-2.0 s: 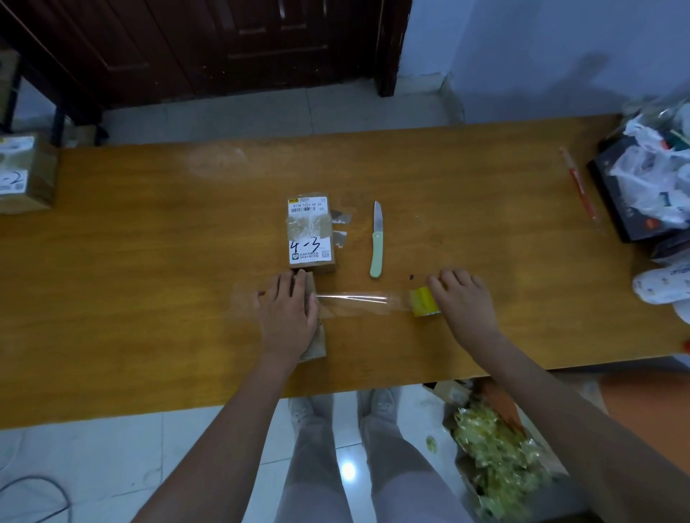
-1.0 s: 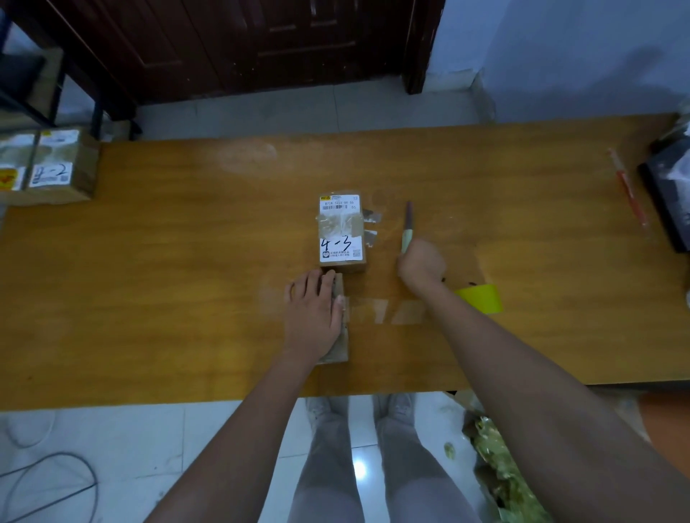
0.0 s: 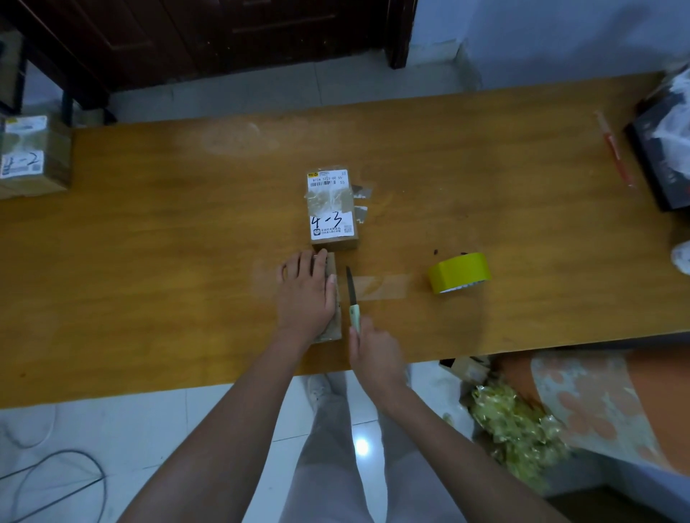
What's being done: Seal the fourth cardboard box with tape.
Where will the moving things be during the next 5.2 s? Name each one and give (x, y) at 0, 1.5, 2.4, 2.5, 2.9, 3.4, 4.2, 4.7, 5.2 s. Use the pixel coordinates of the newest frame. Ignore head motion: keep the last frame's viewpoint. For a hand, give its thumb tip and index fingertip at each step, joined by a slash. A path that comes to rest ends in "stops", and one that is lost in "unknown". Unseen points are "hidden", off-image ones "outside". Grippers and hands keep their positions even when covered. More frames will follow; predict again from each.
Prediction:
cardboard box with white label (fourth box): (317, 298) (316, 298) (317, 296) (317, 295) (315, 296) (314, 295) (311, 298) (324, 278) (355, 257)
knife with pale green handle: (355, 313) (357, 320) (407, 287) (394, 247) (381, 215) stops
left hand: (327, 275)/(317, 255) (321, 274)/(314, 254) (323, 273)/(315, 254) (322, 273)/(314, 254) (321, 272)/(313, 254) (317, 273)/(311, 252) (306, 278)/(285, 252) (318, 272)/(303, 269) (341, 241)/(331, 245)
right hand: (351, 325)/(358, 329) (357, 336)/(364, 338) (403, 299)/(410, 307) (394, 261)/(401, 268) (392, 234)/(398, 223) (339, 276)/(341, 273) (325, 293)/(335, 277) (311, 269)/(350, 263) (370, 229)/(384, 244)

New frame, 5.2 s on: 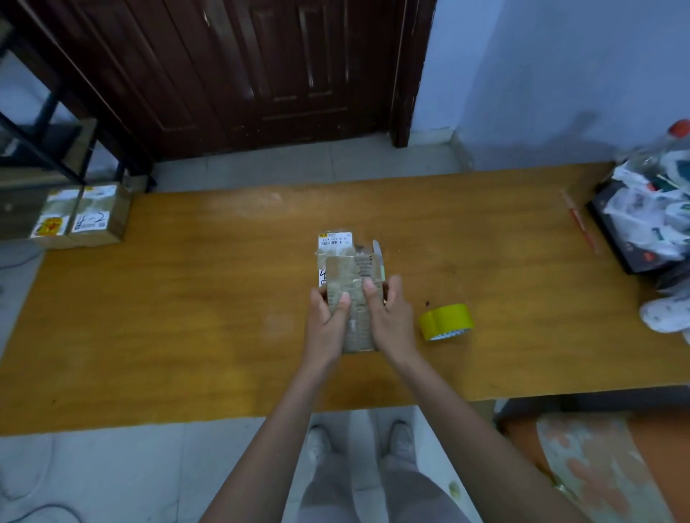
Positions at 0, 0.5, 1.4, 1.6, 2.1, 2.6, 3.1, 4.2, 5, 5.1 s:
cardboard box with white label (fourth box): (354, 302) (355, 295) (355, 287) (356, 291) (353, 299) (357, 289) (361, 295) (358, 314) (362, 304) (363, 304)
left hand: (343, 288)/(335, 291) (339, 277)/(336, 289) (319, 273)/(356, 277) (330, 279)/(357, 285) (332, 288)/(345, 291) (325, 275)/(353, 283) (312, 276)/(347, 287) (336, 280)/(351, 310) (336, 289)/(355, 293) (340, 291)/(354, 294)
right hand: (365, 279)/(377, 292) (365, 285)/(368, 284) (375, 260)/(373, 272) (379, 263)/(377, 280) (382, 276)/(368, 283) (371, 269)/(361, 275) (388, 272)/(371, 278) (370, 284)/(376, 319) (387, 279)/(370, 285) (387, 281)/(371, 287)

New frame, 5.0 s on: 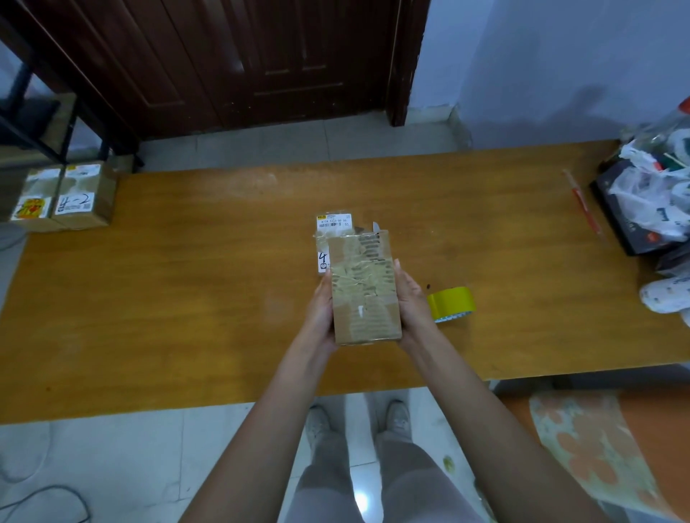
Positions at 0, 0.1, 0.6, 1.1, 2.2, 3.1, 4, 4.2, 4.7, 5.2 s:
cardboard box with white label (fourth box): (364, 288) (365, 288) (340, 273) (364, 268) (360, 309) (353, 318) (400, 288) (399, 284) (385, 237) (301, 211)
cardboard box labeled 4-3: (329, 238) (329, 238) (329, 238) (329, 238) (329, 238) (329, 238) (347, 225) (348, 230) (331, 231) (160, 253)
left hand: (337, 272)/(357, 277) (341, 275)/(356, 277) (302, 265)/(318, 263) (319, 257)/(322, 256) (340, 287)/(350, 310) (304, 298)/(307, 312) (370, 229)/(333, 206) (365, 236)/(331, 210) (332, 221)/(295, 190) (229, 213)/(185, 180)
right hand: (391, 262)/(373, 269) (390, 264)/(373, 270) (390, 249)/(381, 252) (363, 267)/(364, 273) (374, 285)/(369, 326) (322, 322)/(364, 281) (376, 293)/(411, 252) (374, 289)/(409, 249) (354, 238)/(392, 198) (257, 221)/(297, 166)

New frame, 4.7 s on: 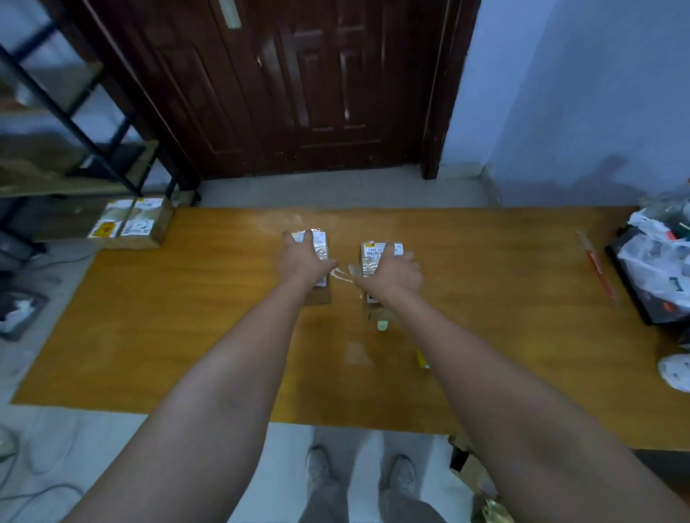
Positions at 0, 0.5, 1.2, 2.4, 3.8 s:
cardboard box with white label (fourth box): (383, 278) (307, 249) (165, 247) (209, 214) (202, 220)
cardboard box labeled 4-3: (309, 265) (222, 256) (65, 250) (169, 212) (175, 220)
left hand: (336, 260)/(309, 231) (248, 246)/(218, 216) (97, 243)/(84, 210) (187, 212)/(175, 191) (123, 218)/(114, 214)
right hand: (354, 277)/(393, 244) (269, 254)/(308, 212) (130, 249)/(173, 213) (190, 215)/(222, 190) (190, 215)/(214, 201)

